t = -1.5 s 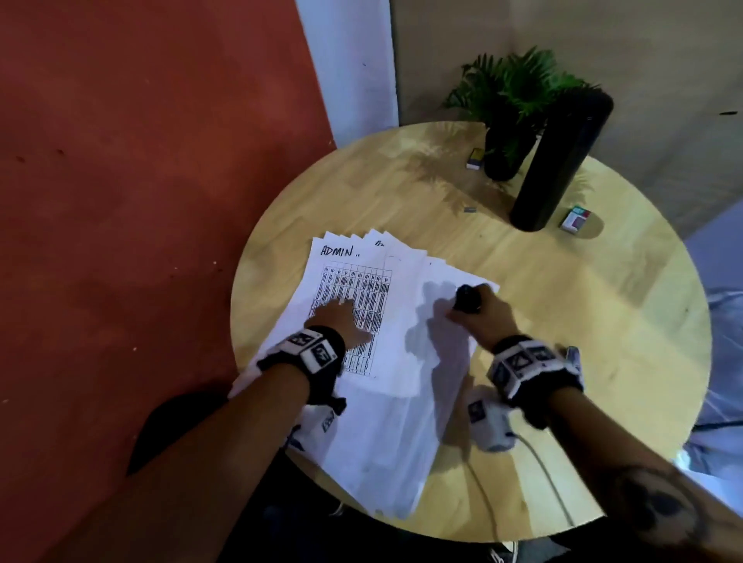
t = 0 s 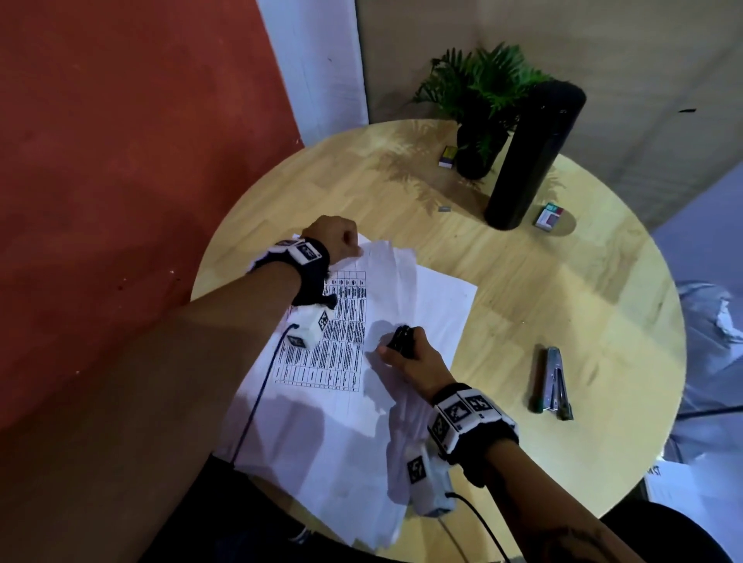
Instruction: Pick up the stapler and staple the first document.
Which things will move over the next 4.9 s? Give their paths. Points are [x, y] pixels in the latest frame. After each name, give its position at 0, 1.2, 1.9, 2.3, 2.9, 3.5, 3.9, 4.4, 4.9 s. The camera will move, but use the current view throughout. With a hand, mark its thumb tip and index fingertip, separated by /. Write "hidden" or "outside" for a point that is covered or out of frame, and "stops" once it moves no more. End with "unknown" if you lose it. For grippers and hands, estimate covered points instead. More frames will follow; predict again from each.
left hand: [361, 253]/[352, 249] outside unknown

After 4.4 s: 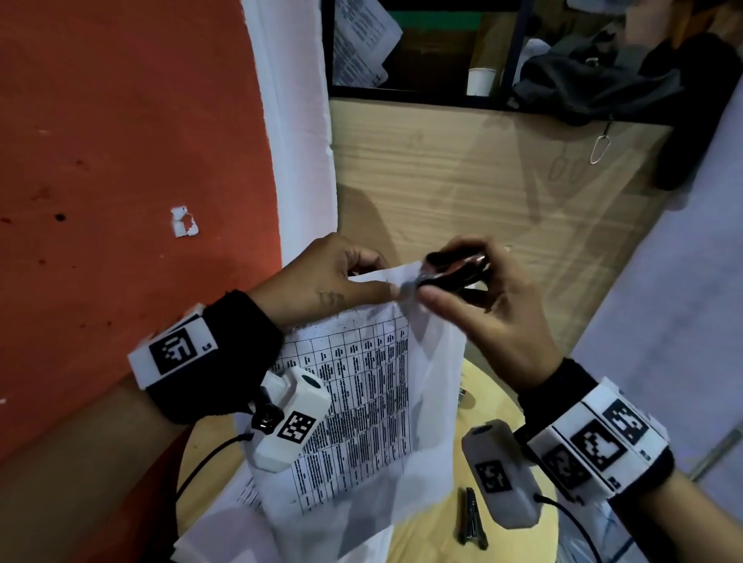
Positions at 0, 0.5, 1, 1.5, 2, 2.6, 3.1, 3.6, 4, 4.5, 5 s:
small black staple remover: [455, 270] [436, 291] [429, 294] [415, 305] [429, 295] [427, 304] [445, 321] [454, 306] [462, 311] [498, 275] [377, 292]
printed ADMIN document: [362, 412] [355, 397] [356, 400] [360, 417] [359, 403] [369, 411] [354, 383] [350, 372] [347, 370] [365, 369] [348, 383]
left hand: [403, 290]/[392, 298] [404, 290]/[391, 295] [394, 285]/[389, 301] [400, 281]/[387, 304] [402, 291]/[398, 301] [403, 297]/[391, 313] [386, 290]/[371, 298] [369, 302]/[364, 298] [355, 306]/[353, 307] [351, 295]/[346, 294] [366, 290]/[350, 291]
right hand: [419, 292]/[435, 258] [397, 290]/[406, 297] [393, 293]/[399, 295] [392, 294]/[399, 296] [399, 308]/[400, 304] [399, 300]/[406, 302] [433, 331]/[446, 344] [415, 311]/[427, 309] [420, 314]/[433, 312] [461, 266]/[488, 261] [359, 309]/[360, 264]

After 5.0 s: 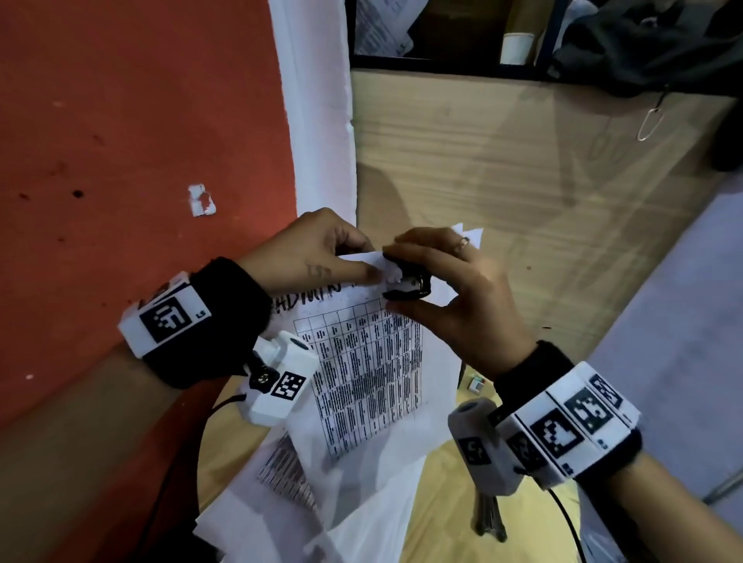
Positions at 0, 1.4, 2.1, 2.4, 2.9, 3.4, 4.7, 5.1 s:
small black staple remover: [407, 280] [420, 277] [440, 269] [429, 269] [456, 327] [426, 332] [483, 343] [422, 331]
printed ADMIN document: [374, 377] [378, 388] [390, 406] [395, 407] [344, 384] [358, 348] [419, 353] [353, 350]
printed ADMIN document: [296, 505] [296, 505] [296, 505] [296, 505] [296, 505] [296, 505] [385, 507] [374, 479]
stack of white printed papers: [325, 532] [325, 532] [325, 532] [325, 532] [325, 532] [325, 532] [389, 535] [386, 521]
left hand: [396, 278]/[377, 278] [403, 280]/[399, 278] [403, 269]/[405, 273] [413, 261]/[406, 269] [370, 283]/[363, 278] [377, 294]/[359, 293] [371, 523]/[345, 477] [302, 372]/[299, 363]
right hand: [388, 298]/[390, 249] [397, 291]/[402, 256] [416, 302]/[419, 248] [401, 284]/[410, 255] [438, 336]/[445, 318] [418, 359]/[411, 328] [482, 352]/[474, 332] [418, 335]/[413, 325]

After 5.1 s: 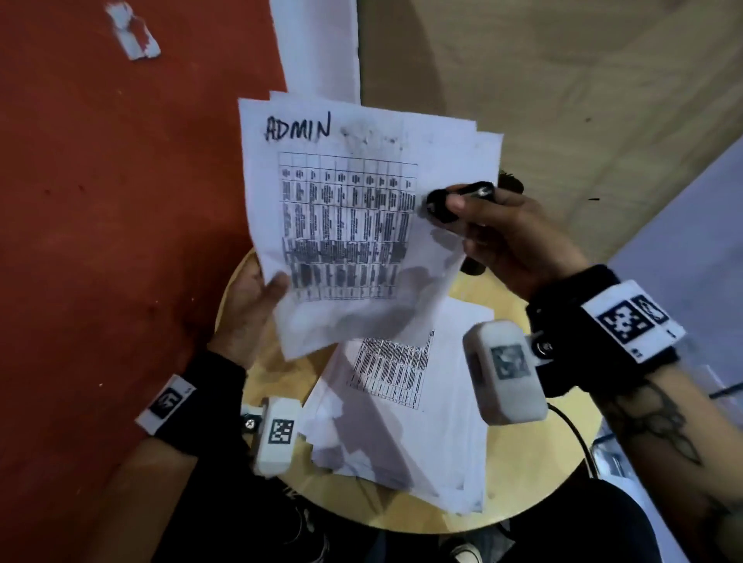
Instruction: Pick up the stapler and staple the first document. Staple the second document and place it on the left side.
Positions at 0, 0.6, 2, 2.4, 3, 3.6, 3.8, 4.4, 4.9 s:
small black staple remover: [457, 200] [376, 386] hidden [404, 392] [532, 269] [662, 187] [688, 182] [702, 175] [551, 102]
printed ADMIN document: [360, 232] [262, 334] [271, 338] stops
printed ADMIN document: [397, 389] [397, 389] [430, 361] [433, 361] [498, 292] [570, 292] hidden hidden hidden
left hand: [294, 264]/[294, 253] [240, 318]/[220, 309] [392, 338]/[362, 317] [383, 336]/[372, 331] [382, 270]/[382, 262] [312, 100]/[269, 75] [438, 118]/[396, 53] [483, 104]/[467, 101] [485, 94]/[475, 107]
right hand: [454, 206]/[444, 193] [356, 408]/[371, 394] [394, 405]/[407, 374] [386, 406]/[403, 378] [512, 270]/[525, 256] [707, 207]/[615, 165] outside/[629, 159] outside/[657, 151] [498, 147]/[532, 48]

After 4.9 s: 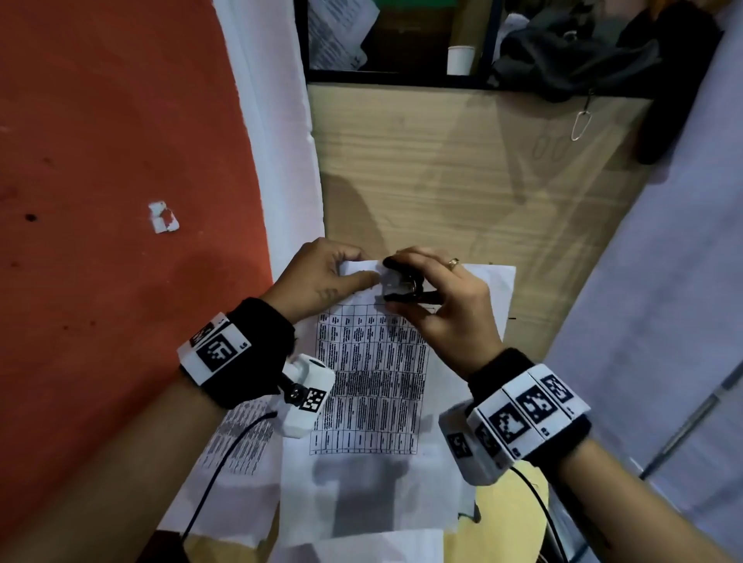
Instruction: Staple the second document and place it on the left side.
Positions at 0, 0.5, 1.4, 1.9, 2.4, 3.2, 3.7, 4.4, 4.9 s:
small black staple remover: [405, 282] [397, 276] [398, 270] [407, 257] [417, 260] [394, 269] [375, 292] [419, 284] [413, 271]
printed ADMIN document: [381, 395] [382, 400] [401, 405] [394, 399] [387, 379] [380, 382] [392, 393] [356, 362] [345, 353]
left hand: [380, 274]/[373, 282] [392, 271]/[385, 277] [381, 261]/[377, 268] [378, 264]/[371, 269] [377, 254]/[369, 266] [377, 254]/[364, 270] [362, 261]/[361, 276] [351, 256]/[342, 269] [348, 258]/[337, 266]
right hand: [384, 302]/[392, 260] [382, 293]/[386, 256] [383, 277]/[390, 252] [380, 275]/[391, 236] [386, 269]/[387, 276] [376, 255]/[378, 265] [365, 281]/[369, 274] [399, 289]/[418, 302] [406, 275]/[407, 267]

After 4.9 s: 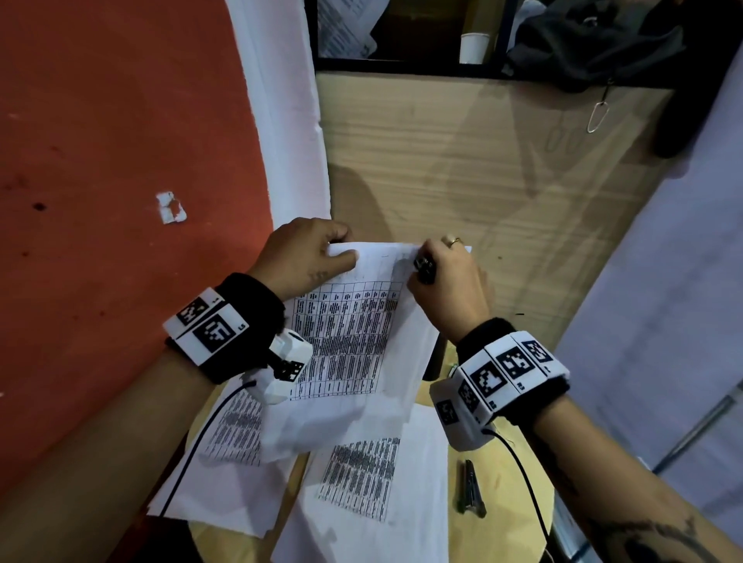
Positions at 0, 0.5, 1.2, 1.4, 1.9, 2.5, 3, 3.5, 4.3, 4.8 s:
small black staple remover: [425, 266] [420, 253] [434, 254] [417, 260] [423, 251] [418, 257] [420, 254] [433, 242] [436, 247] [408, 260]
printed ADMIN document: [354, 348] [362, 356] [374, 359] [381, 358] [393, 377] [397, 393] [401, 402] [408, 398] [396, 370] [390, 372]
left hand: [359, 252]/[347, 260] [392, 260]/[381, 234] [389, 252]/[379, 249] [398, 247]/[382, 251] [412, 244]/[401, 247] [412, 253]/[408, 250] [407, 254]/[402, 254] [399, 245]/[395, 250] [395, 241]/[385, 252] [392, 241]/[386, 258]
right hand: [417, 270]/[419, 262] [409, 252]/[412, 254] [398, 275]/[415, 230] [389, 285]/[399, 233] [396, 274]/[409, 221] [398, 274]/[403, 229] [395, 266]/[401, 233] [399, 263]/[414, 216] [390, 242]/[396, 257] [386, 246]/[395, 255]

